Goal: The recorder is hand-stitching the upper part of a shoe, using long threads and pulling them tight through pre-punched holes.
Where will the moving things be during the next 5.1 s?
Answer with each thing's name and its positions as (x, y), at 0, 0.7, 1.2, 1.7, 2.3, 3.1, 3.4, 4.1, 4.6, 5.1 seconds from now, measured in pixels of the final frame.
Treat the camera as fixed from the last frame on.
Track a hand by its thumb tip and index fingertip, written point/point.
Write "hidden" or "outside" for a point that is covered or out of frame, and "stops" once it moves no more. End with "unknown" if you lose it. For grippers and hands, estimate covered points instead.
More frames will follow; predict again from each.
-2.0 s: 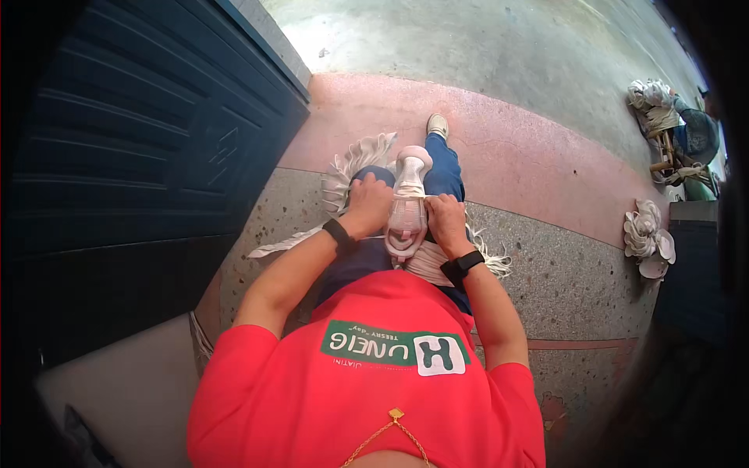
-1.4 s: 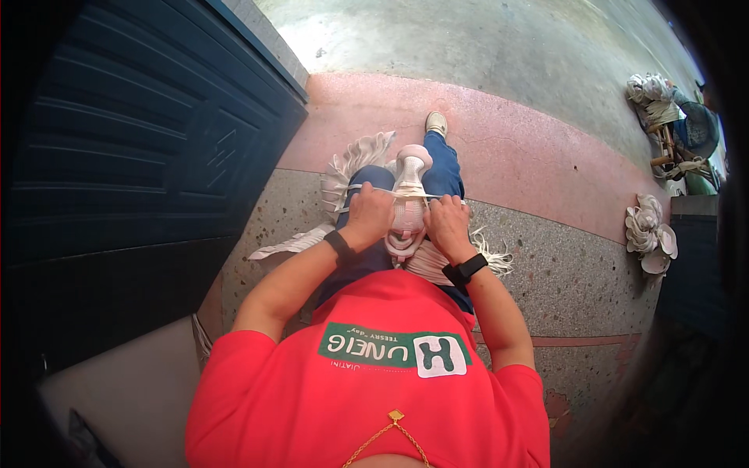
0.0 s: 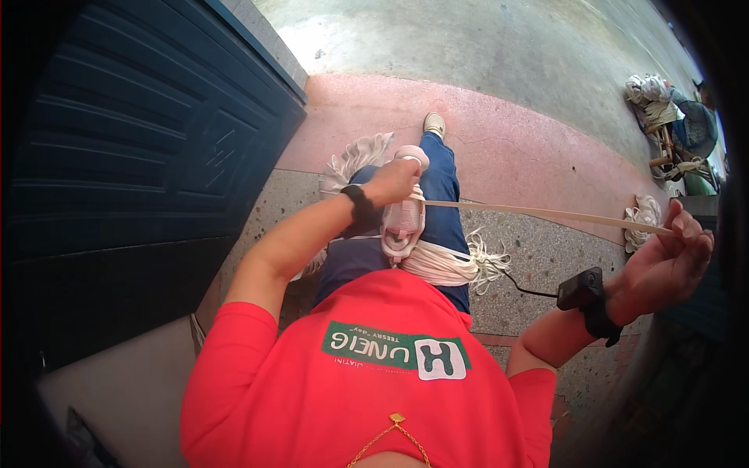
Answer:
white shoelace: (451, 204) (406, 193) (410, 197) (441, 211) (400, 199) (408, 196) stops
left hand: (417, 184)/(416, 175) (384, 192)/(387, 179) (384, 186)/(385, 178) (400, 197)/(402, 195) (365, 153)/(367, 170) (400, 213)/(398, 213) (397, 217)/(394, 216) (399, 206)/(393, 208) (408, 208)/(406, 209) (397, 92)/(400, 103)
right hand: (704, 237)/(690, 234) (394, 208)/(396, 206) (467, 205)/(461, 207) (638, 276)/(631, 288) (556, 213)/(553, 193) (427, 221)/(432, 226) (434, 212)/(437, 213) (421, 212)/(420, 193) (418, 207)/(420, 189) (447, 185)/(447, 190)

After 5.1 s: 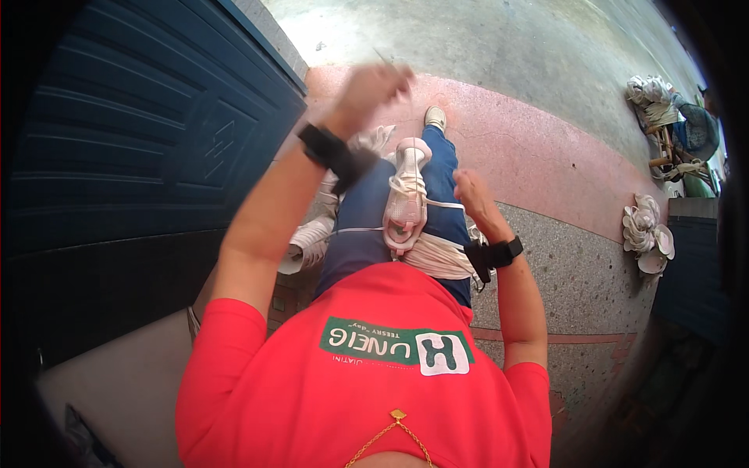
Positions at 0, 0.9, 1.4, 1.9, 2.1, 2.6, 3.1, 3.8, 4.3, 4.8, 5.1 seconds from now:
white shoelace: (410, 187) (405, 184) (408, 185) (416, 188) (416, 190) (413, 189) (403, 186) (388, 191) (409, 194) (415, 190) (407, 188)
left hand: (400, 82)/(404, 93) (358, 150)/(363, 144) (395, 200)/(395, 202) (406, 188)/(404, 185) (406, 185)/(406, 183) (403, 185)/(405, 182) (389, 197)/(399, 177) (332, 190)/(335, 183) (294, 189)/(296, 185) (404, 194)/(415, 183) (398, 196)/(409, 181)
right hand: (448, 177)/(448, 182) (421, 192)/(425, 186) (420, 188)/(422, 186) (422, 191)/(424, 192) (423, 196)/(422, 195) (420, 198)/(421, 198) (410, 194)/(410, 185) (409, 182)/(410, 182) (593, 210)/(591, 208) (425, 203)/(423, 195) (421, 202)/(419, 192)

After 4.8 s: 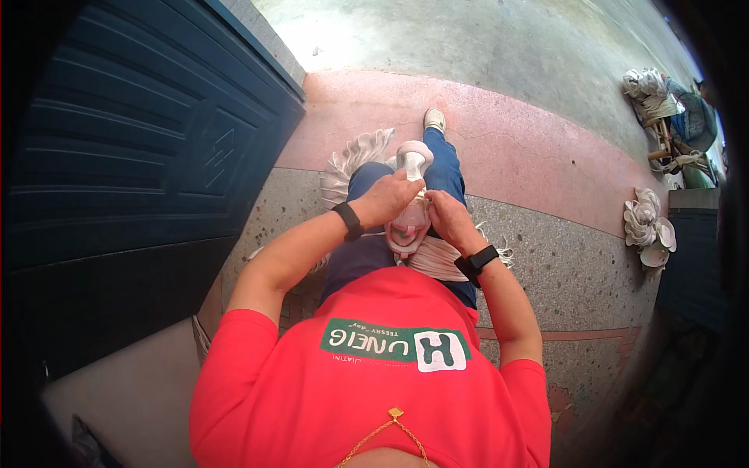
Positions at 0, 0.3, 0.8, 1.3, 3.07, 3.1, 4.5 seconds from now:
left hand: (409, 197)/(420, 187) (402, 199)/(413, 184) (403, 202)/(398, 201) (398, 198)/(390, 198) (347, 152)/(356, 150) (347, 155)/(356, 152) (372, 205)/(374, 208)
right hand: (429, 206)/(427, 198) (426, 205)/(424, 196) (423, 200)/(428, 204) (435, 188)/(440, 201) (496, 171)/(486, 162) (491, 177)/(482, 171) (435, 210)/(434, 210)

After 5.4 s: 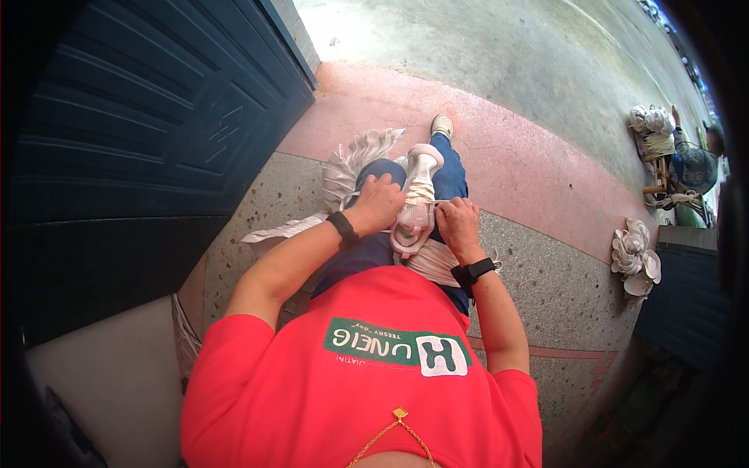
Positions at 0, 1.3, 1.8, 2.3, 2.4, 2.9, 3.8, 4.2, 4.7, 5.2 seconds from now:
white shoelace: (419, 194) (449, 184) (456, 210) (417, 196) stops
left hand: (393, 205)/(393, 206) (446, 185)/(448, 169) (419, 185)/(425, 173) (393, 197)/(397, 191) (391, 201)/(390, 199) (385, 194)/(385, 188) (316, 108)/(326, 120) (381, 197)/(380, 201) (384, 208)/(383, 209) (390, 204)/(388, 208)
right hand: (438, 212)/(441, 212) (427, 219)/(425, 210) (622, 207)/(609, 193) (408, 212)/(410, 215) (403, 212)/(408, 213) (498, 190)/(492, 190) (510, 196)/(506, 199) (446, 219)/(445, 223) (436, 219)/(436, 222) (438, 221)/(442, 221)

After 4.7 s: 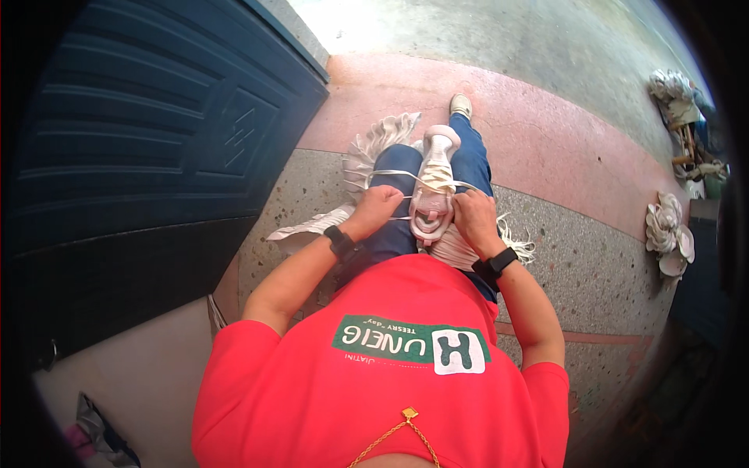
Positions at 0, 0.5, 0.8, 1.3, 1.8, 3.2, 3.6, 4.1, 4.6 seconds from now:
stack of white shoe uppers: (308, 230) (308, 230) (308, 230) (308, 230) (308, 230) (316, 234) (315, 235) (276, 193) (302, 196)
left hand: (401, 195)/(401, 196) (407, 190)/(406, 195) (409, 189)/(408, 193) (418, 204)/(410, 203) (424, 210)/(421, 206) (281, 246)/(280, 232) (277, 251)/(275, 238) (252, 173)/(252, 161) (336, 186)/(343, 187)
right hand: (456, 203)/(457, 205) (459, 204)/(463, 204) (459, 204)/(463, 205) (455, 208)/(459, 204) (454, 207)/(455, 207) (526, 231)/(524, 230) (519, 204)/(517, 202) (314, 222)/(318, 191) (375, 164)/(375, 150)

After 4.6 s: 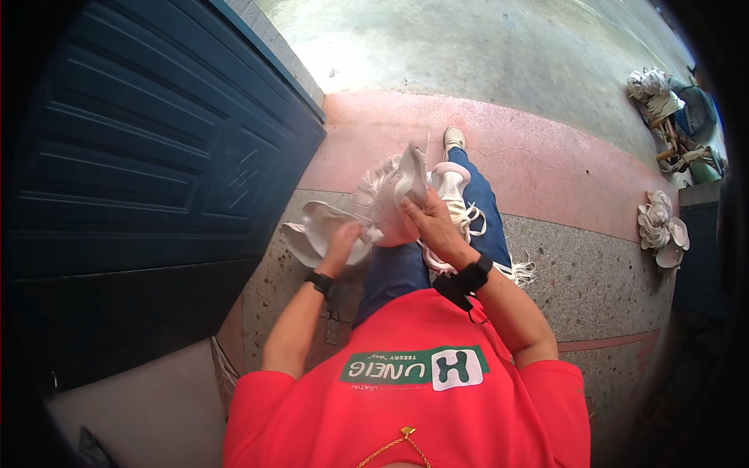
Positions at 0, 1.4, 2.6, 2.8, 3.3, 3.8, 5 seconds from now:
stack of white shoe uppers: (324, 236) (362, 229) stops
white and pink shoe upper: (400, 197) (447, 217) (450, 213) stops
white shoelace: hidden hidden hidden (478, 258) (479, 259) (505, 230) (467, 220)
left hand: (355, 225)/(360, 226) (435, 265)/(439, 257) (469, 259)/(467, 258) (474, 253)/(473, 254) (470, 259)/(467, 261) (484, 232)/(485, 240) (451, 223)/(454, 231)
right hand: (401, 203)/(399, 190) (460, 235)/(474, 217) (487, 264)/(485, 257) (485, 269)/(486, 264) (488, 266)/(488, 262) (521, 221)/(516, 226) (467, 230)/(473, 236)

